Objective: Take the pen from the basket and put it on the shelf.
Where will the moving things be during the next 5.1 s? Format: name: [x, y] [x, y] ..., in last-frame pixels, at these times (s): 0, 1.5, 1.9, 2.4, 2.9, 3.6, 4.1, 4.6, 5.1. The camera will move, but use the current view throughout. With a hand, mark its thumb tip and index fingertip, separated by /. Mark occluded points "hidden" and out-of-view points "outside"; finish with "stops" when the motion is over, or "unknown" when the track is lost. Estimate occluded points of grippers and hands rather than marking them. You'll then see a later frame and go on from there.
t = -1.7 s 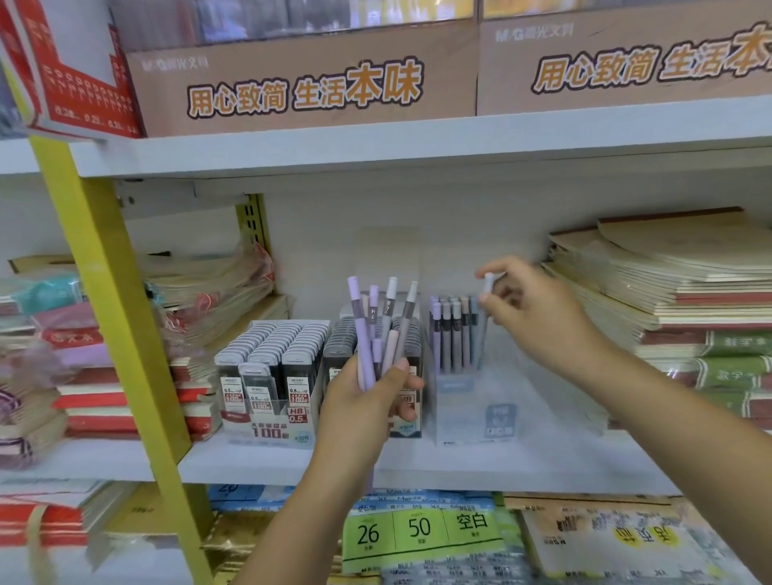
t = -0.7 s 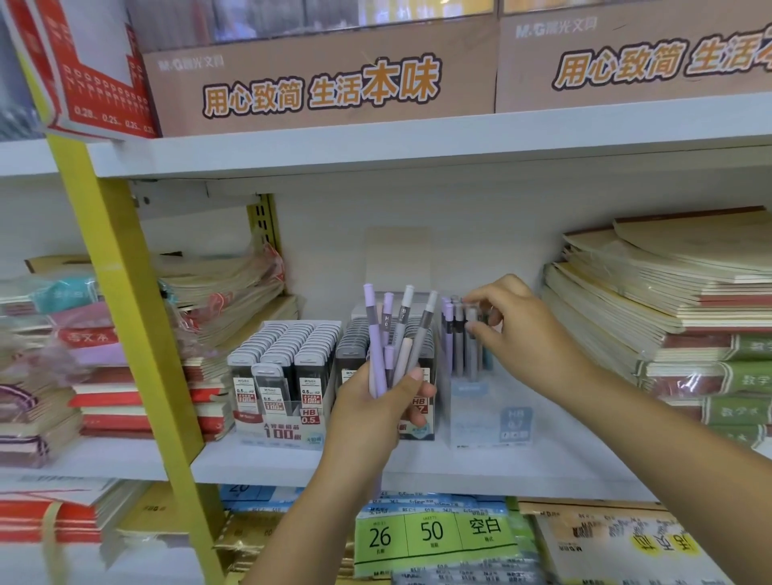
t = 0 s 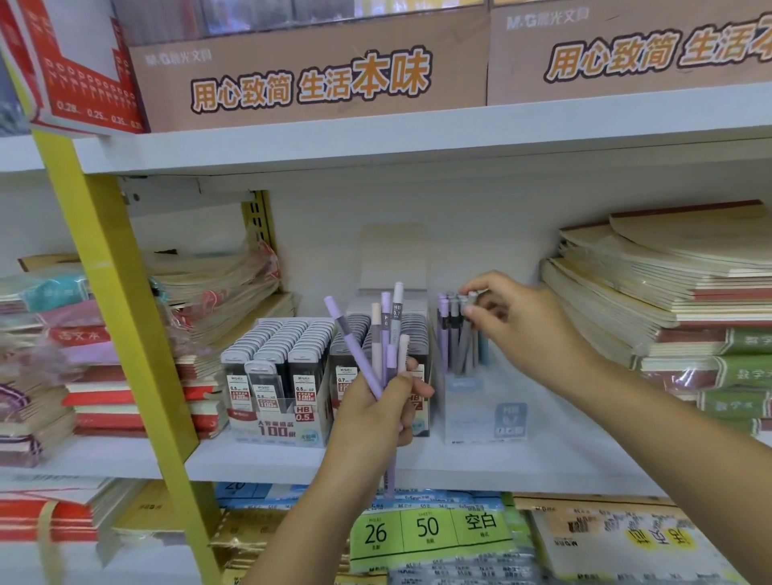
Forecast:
bunch of pastel pens: [380, 356] [360, 340] [387, 320] [393, 324] [391, 326] [406, 346] [380, 352] [383, 354] [388, 354]
pale pink pen: [403, 368] [446, 351] [487, 302] [486, 320] [477, 332] hidden hidden hidden hidden
blue-grey pen: [394, 329] [385, 317] [417, 302] [410, 309] [407, 307] [462, 326] [479, 336] stops
purple pen: [355, 349] [342, 323] [377, 303] [387, 312] [383, 312] [402, 332] [364, 337] [375, 338] [384, 338]
purple pen: [386, 344] [356, 325] [389, 306] [398, 316] [395, 315] [413, 339] [391, 337] stops
left hand: [407, 372]/[430, 390] [394, 352]/[392, 351] [416, 332]/[417, 335] [413, 334]/[414, 357] [411, 334]/[412, 357] [434, 349]/[443, 350] [404, 364]/[422, 353] [410, 366]/[420, 367] [413, 363]/[418, 375]
right hand: [463, 308]/[459, 294] [490, 333]/[481, 333] [477, 307]/[464, 296] [480, 304]/[475, 270] [470, 315]/[471, 289] [470, 298]/[467, 277] [477, 320]/[473, 307] [468, 319]/[475, 293] [467, 313]/[476, 294]

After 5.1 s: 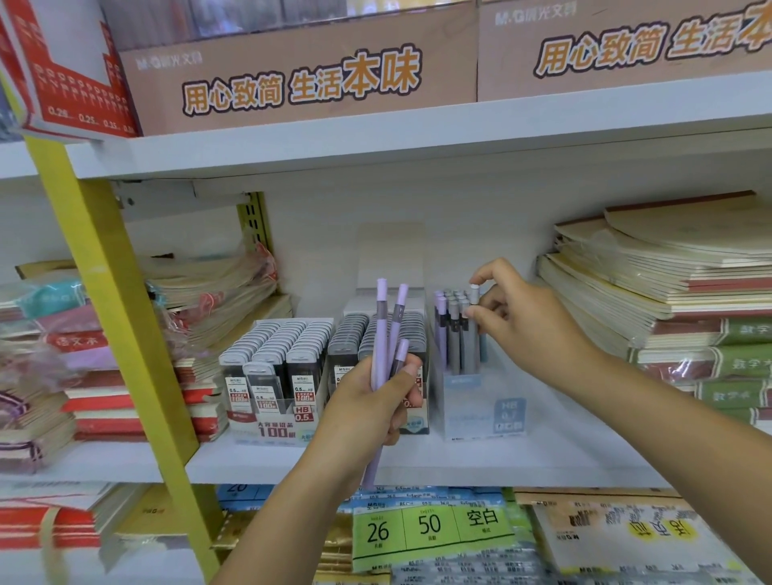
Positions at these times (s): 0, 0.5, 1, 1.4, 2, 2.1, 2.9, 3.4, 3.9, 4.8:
bunch of pastel pens: [386, 352] [395, 350] [381, 350] [366, 352] [370, 352] [371, 352] [389, 370] [373, 370] [376, 367] hidden
purple pen: [381, 337] [392, 335] [495, 284] [447, 329] [448, 338] [445, 337] hidden hidden hidden hidden
purple pen: [393, 338] [403, 337] [384, 333] [373, 339] [375, 341] [377, 341] [492, 280] [454, 343] [445, 340] hidden
purple pen: [386, 413] [392, 414] [382, 410] [366, 412] [376, 414] [377, 414] [389, 416] [381, 406] [380, 403] [480, 337]
pale pink pen: hidden hidden hidden [360, 345] [362, 346] [364, 345] [382, 354] [366, 351] [367, 351] [370, 363]
left hand: [411, 360]/[416, 373] [420, 363]/[423, 373] [413, 358]/[408, 378] [383, 351]/[404, 361] [386, 353]/[406, 363] [389, 352]/[409, 363] [404, 372]/[421, 364] [386, 362]/[405, 349] [388, 365]/[407, 365] [385, 372]/[399, 387]
right hand: [463, 310]/[472, 290] [463, 295]/[457, 288] [521, 239]/[525, 232] [452, 310]/[452, 311] [446, 317]/[451, 303] [443, 312]/[447, 301] [521, 248]/[531, 224] [453, 327]/[452, 310] [433, 333]/[446, 318] [472, 295]/[471, 272]

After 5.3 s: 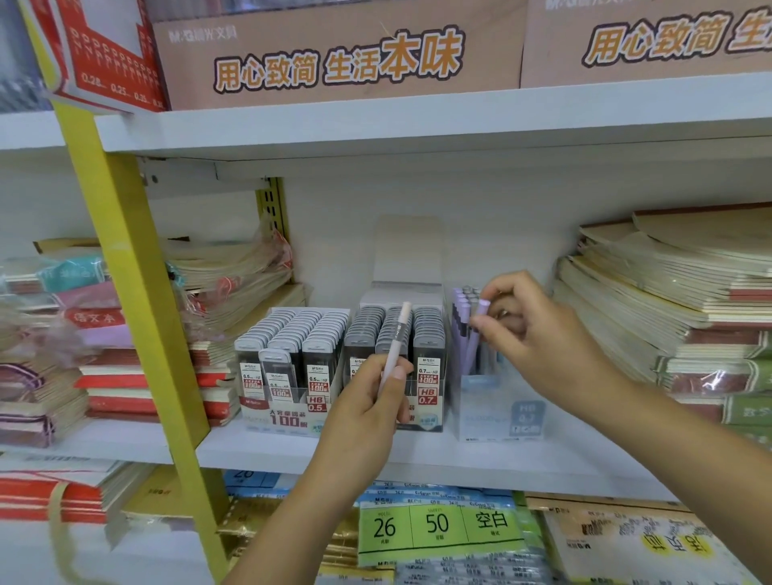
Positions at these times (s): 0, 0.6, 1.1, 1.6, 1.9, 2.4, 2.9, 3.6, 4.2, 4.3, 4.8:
pale pink pen: [393, 352] [401, 351] [552, 285] [510, 334] [502, 337] hidden hidden hidden hidden hidden hidden
left hand: [400, 363]/[417, 372] [407, 363]/[427, 367] [462, 376]/[449, 337] [463, 386]/[453, 353] [464, 386]/[453, 353] [419, 535]/[420, 507] outside outside outside outside outside
right hand: [469, 318]/[480, 301] [460, 321]/[467, 314] [571, 250]/[573, 232] [508, 315]/[506, 297] [501, 319]/[504, 303] [519, 465]/[514, 455] outside outside outside outside outside

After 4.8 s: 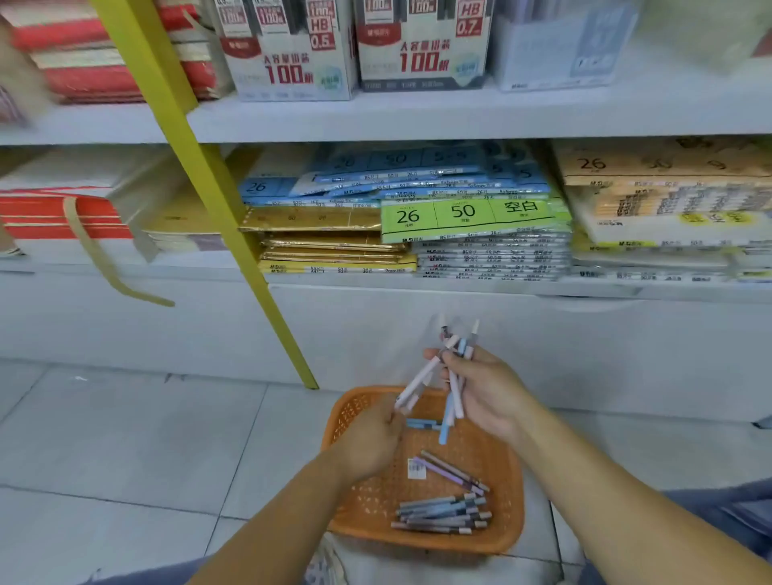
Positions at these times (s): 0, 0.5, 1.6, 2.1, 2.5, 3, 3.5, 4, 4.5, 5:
bunch of pink and blue pens: [455, 380] [472, 277] hidden hidden hidden hidden hidden hidden hidden hidden
bunch of pink and grey pens: [416, 384] [411, 286] outside outside outside outside outside outside outside outside
left hand: [404, 405]/[407, 417] [459, 308]/[428, 321] outside outside outside outside outside outside outside outside
right hand: [442, 355]/[436, 348] [457, 260]/[442, 238] outside outside outside outside outside outside outside outside

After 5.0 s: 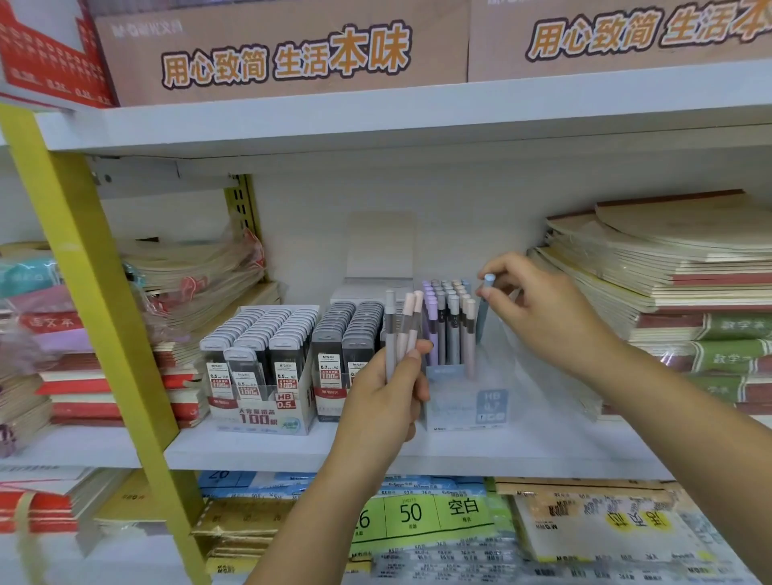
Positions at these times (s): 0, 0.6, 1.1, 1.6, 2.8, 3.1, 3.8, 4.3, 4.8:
bunch of pink and grey pens: [402, 340] [395, 346] [418, 341] [387, 356] hidden hidden hidden hidden hidden
pale pink pen: [413, 338] [408, 341] [432, 338] [492, 320] hidden hidden hidden hidden hidden
pale pink pen: [403, 338] [397, 345] [419, 341] [392, 354] [497, 305] [495, 336] [478, 347] hidden hidden
grey pen: [390, 339] [380, 346] [406, 343] [380, 359] [402, 359] [395, 359] [404, 363] [429, 339] [460, 307]
left hand: [411, 349]/[437, 345] [408, 352]/[426, 344] [432, 351]/[457, 346] [400, 356]/[420, 349] [421, 364]/[438, 369] [402, 361]/[422, 377] [407, 369]/[429, 372] [431, 353]/[453, 357] [432, 385]/[422, 341]
right hand: [483, 290]/[482, 284] [476, 300]/[476, 288] [444, 310]/[439, 277] [491, 292]/[493, 275] [526, 261]/[530, 248] [494, 314]/[488, 298] [471, 327]/[478, 303] [437, 323]/[424, 290] [470, 268]/[462, 253]

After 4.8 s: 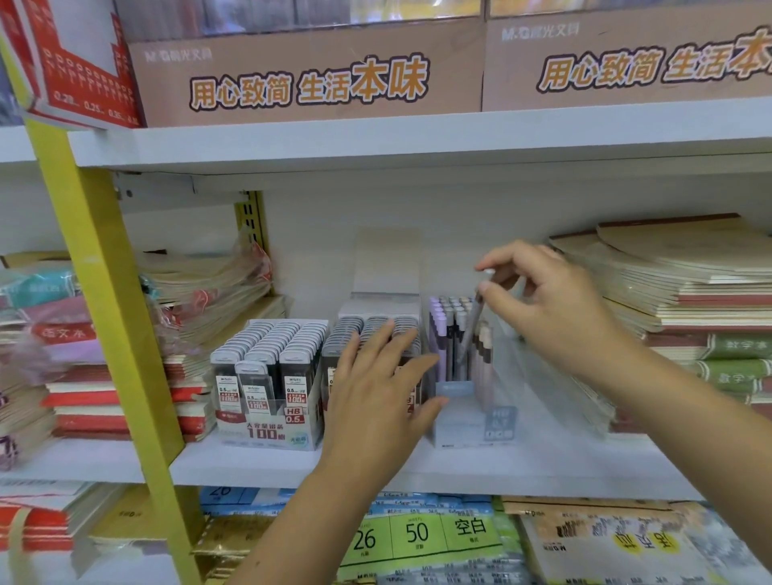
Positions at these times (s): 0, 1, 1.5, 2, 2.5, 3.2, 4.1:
grey pen: [472, 323] [450, 352] hidden hidden hidden hidden hidden
left hand: [441, 401]/[431, 357] [438, 401]/[430, 368] [384, 533]/[388, 512] outside outside outside outside
right hand: [481, 285]/[474, 271] [448, 319]/[446, 315] [455, 468]/[443, 464] outside outside outside outside

